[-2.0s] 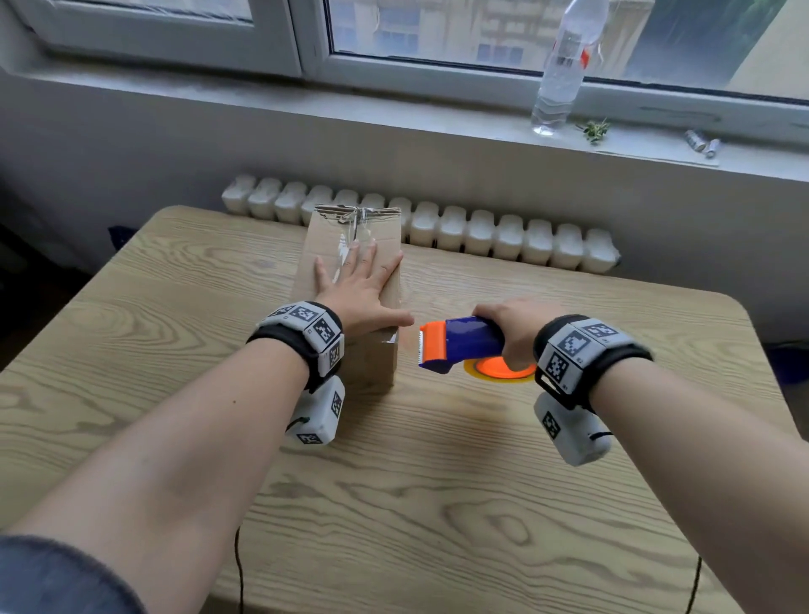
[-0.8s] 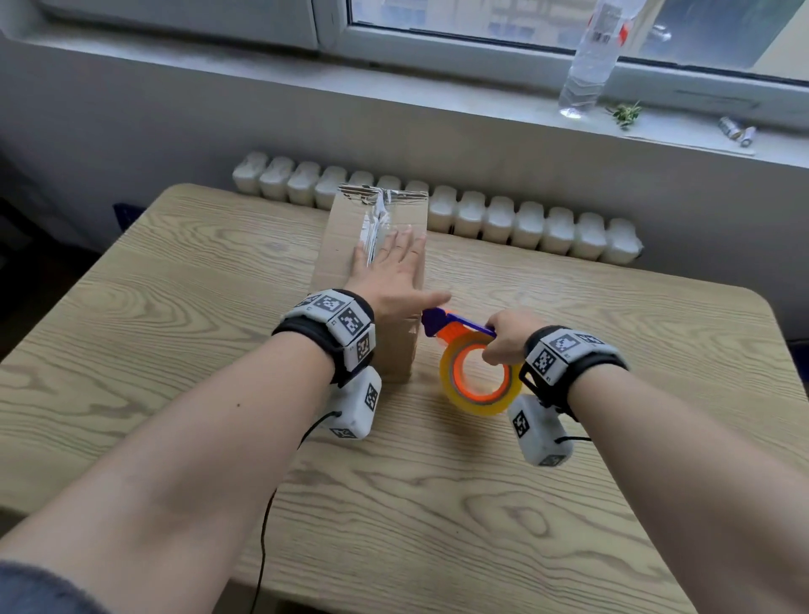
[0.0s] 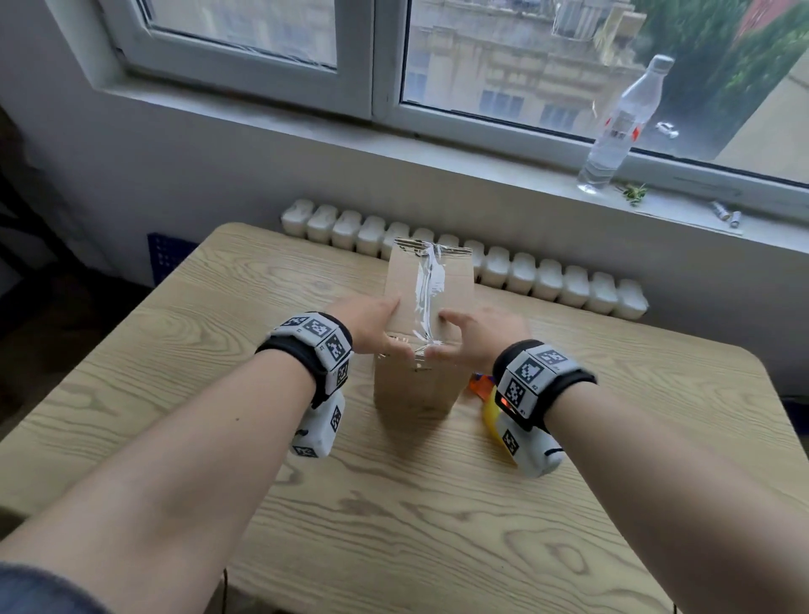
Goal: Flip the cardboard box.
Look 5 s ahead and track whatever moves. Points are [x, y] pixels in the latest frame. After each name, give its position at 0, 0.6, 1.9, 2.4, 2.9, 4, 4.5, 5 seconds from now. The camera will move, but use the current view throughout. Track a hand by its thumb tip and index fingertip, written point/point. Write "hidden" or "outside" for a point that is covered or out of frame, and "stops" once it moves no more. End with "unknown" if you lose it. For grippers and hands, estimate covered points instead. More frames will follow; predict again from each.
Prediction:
brown cardboard box: [425, 325] [425, 325] [426, 325] [427, 325] [427, 324] [423, 307] [410, 290] [402, 285]
left hand: [415, 355]/[396, 297] [388, 360]/[391, 311] [372, 368]/[399, 282] [387, 363]/[399, 280] [377, 367]/[398, 285] [392, 286]/[397, 261] [385, 255]/[350, 225] [365, 283]/[344, 223]
right hand: [421, 349]/[441, 312] [465, 361]/[441, 317] [467, 366]/[459, 306] [460, 366]/[458, 303] [468, 373]/[460, 323] [466, 331]/[466, 312] [491, 292]/[478, 291] [455, 291]/[476, 277]

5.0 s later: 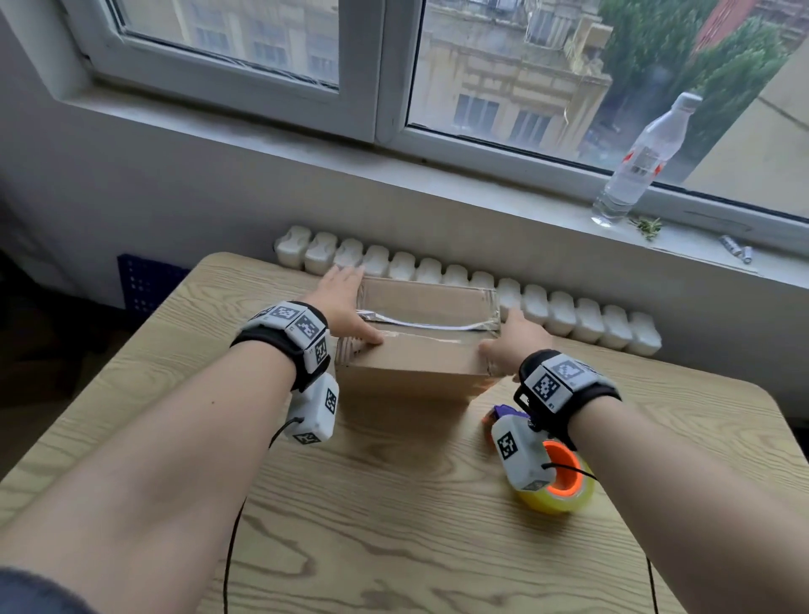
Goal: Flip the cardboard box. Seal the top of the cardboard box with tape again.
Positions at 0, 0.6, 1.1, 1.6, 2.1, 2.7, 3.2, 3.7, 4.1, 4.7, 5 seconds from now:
brown cardboard box: [421, 335] [412, 417] [409, 438] [412, 432] [422, 419] [439, 426] [400, 415] [421, 459] [429, 453] [489, 409] [478, 423]
blue and orange tape dispenser: [545, 463] [545, 463] [545, 463] [545, 463] [524, 425] [543, 405] [571, 369] [556, 381] [562, 401] [624, 370] [666, 397]
left hand: [384, 339]/[356, 267] [389, 359]/[348, 355] [395, 413]/[349, 415] [417, 383]/[371, 325] [483, 378]/[466, 354] [475, 385]/[478, 364] [461, 375]/[468, 339] [442, 395]/[401, 330] [420, 421]/[379, 396] [471, 314]/[443, 320] [511, 286]/[513, 309]
right hand: [484, 346]/[504, 328] [482, 387]/[491, 381] [464, 419]/[470, 362] [494, 376]/[500, 341] [519, 414]/[507, 387] [544, 383]/[536, 381] [567, 352]/[560, 352] [547, 351]/[545, 347] [552, 372]/[552, 375] [585, 346]/[584, 313] [600, 351]/[600, 301]

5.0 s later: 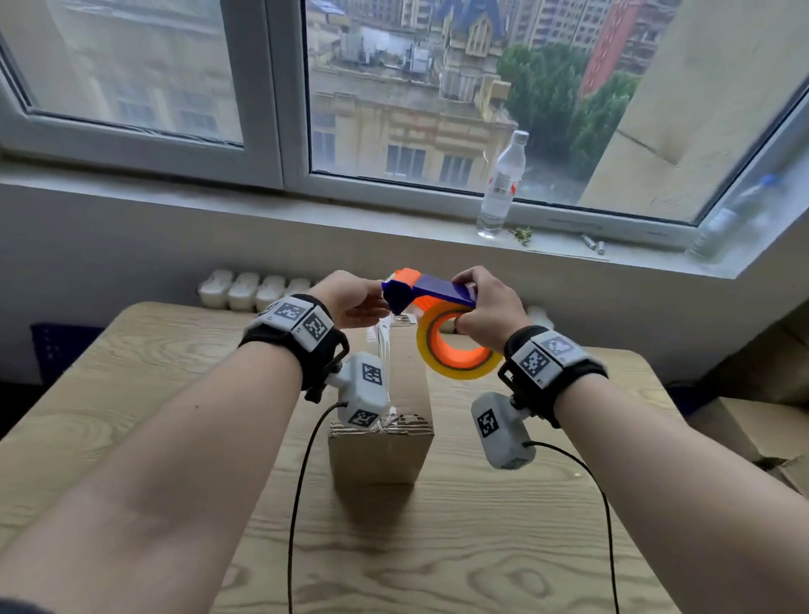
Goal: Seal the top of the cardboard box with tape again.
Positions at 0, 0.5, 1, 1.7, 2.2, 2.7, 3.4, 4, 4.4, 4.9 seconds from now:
brown cardboard box: [384, 399] [384, 399] [384, 399] [384, 399] [384, 399] [377, 403] [385, 403] [391, 405] [393, 404] [399, 406]
blue and orange tape dispenser: [446, 324] [414, 366] [411, 413] [465, 456] [461, 447] [453, 444] [467, 444] [532, 439] [540, 443] [544, 446]
left hand: [386, 284]/[388, 301] [364, 325]/[358, 328] [328, 377]/[325, 381] [306, 413]/[299, 436] [310, 417]/[307, 438] [328, 423]/[328, 444] [374, 413]/[357, 376] [382, 413]/[357, 379] [383, 414]/[356, 378] [423, 407]/[405, 373]
right hand: [455, 323]/[453, 285] [448, 357]/[424, 310] [436, 376]/[385, 322] [443, 422]/[414, 366] [446, 423]/[414, 372] [446, 425]/[411, 379] [452, 425]/[415, 381] [522, 427]/[465, 378] [533, 432]/[475, 386] [534, 440]/[484, 388]

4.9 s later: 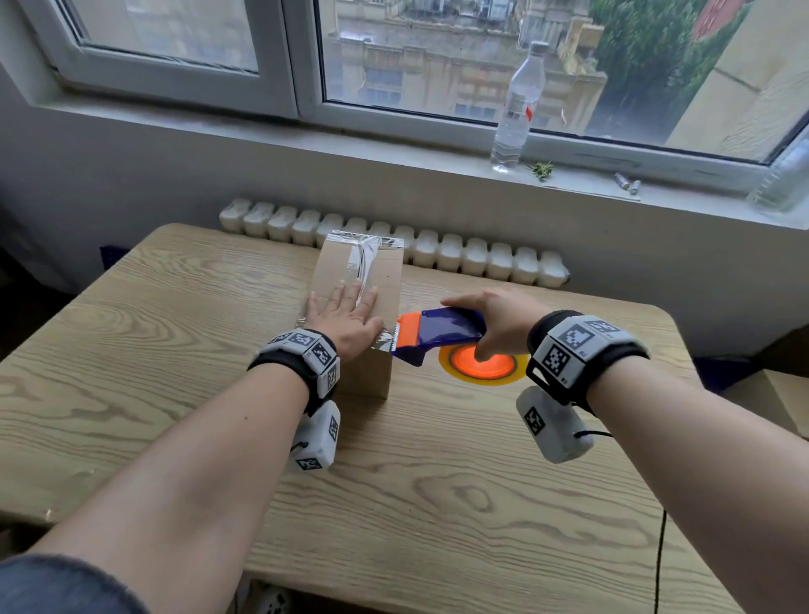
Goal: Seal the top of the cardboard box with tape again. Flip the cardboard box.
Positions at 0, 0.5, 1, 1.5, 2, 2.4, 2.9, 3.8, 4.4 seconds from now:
brown cardboard box: [358, 314] [360, 313] [358, 312] [356, 311] [356, 312] [358, 311] [355, 310] [350, 311] [342, 310]
blue and orange tape dispenser: [465, 344] [469, 348] [484, 364] [447, 362] [447, 380] [445, 377] [460, 398] [431, 381] [431, 381]
left hand: [381, 317]/[373, 287] [389, 319]/[373, 288] [386, 318]/[363, 284] [392, 320]/[361, 286] [405, 330]/[361, 285] [403, 336]/[364, 284] [402, 343]/[365, 284] [338, 301]/[335, 277] [334, 330]/[326, 290]
right hand: [479, 354]/[439, 301] [501, 362]/[464, 308] [512, 361]/[471, 333] [466, 353]/[436, 338] [467, 368]/[453, 370] [465, 364]/[451, 359] [476, 377]/[468, 376] [382, 312]/[369, 295] [332, 338]/[371, 315]

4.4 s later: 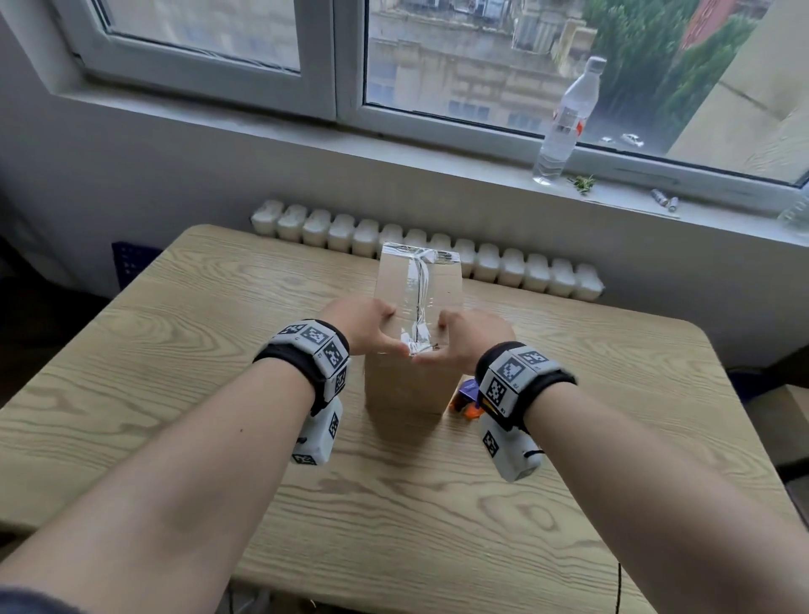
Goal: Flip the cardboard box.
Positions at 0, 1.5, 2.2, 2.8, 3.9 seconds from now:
brown cardboard box: [415, 328] [416, 328] [415, 327] [386, 303] [417, 250]
left hand: [410, 349]/[393, 305] [351, 345]/[398, 299] [371, 367]/[396, 292] [311, 292]/[303, 270] [381, 227]/[375, 195]
right hand: [410, 358]/[442, 333] [486, 364]/[446, 311] [462, 365]/[444, 325] [461, 305]/[441, 276] [484, 264]/[477, 251]

